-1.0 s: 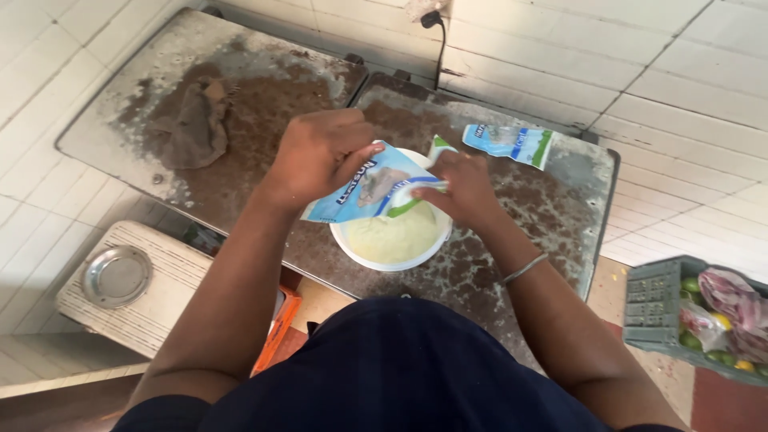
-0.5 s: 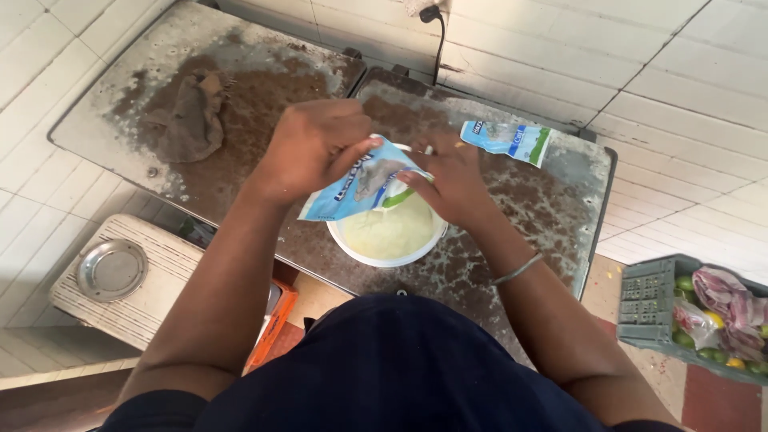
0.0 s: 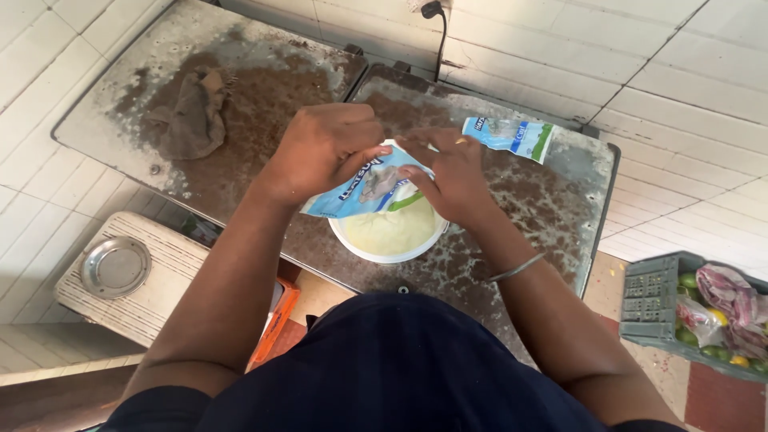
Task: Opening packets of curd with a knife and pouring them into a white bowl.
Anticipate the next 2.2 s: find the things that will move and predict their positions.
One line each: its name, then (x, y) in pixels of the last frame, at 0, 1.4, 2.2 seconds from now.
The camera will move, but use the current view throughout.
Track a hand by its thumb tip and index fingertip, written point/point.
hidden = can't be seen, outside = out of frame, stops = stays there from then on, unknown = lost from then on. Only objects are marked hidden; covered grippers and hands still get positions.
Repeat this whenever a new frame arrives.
left hand: (383, 147)/(362, 142) (384, 161)/(364, 151) (374, 128)/(355, 141)
right hand: (410, 174)/(406, 151) (401, 183)/(398, 168) (404, 188)/(422, 138)

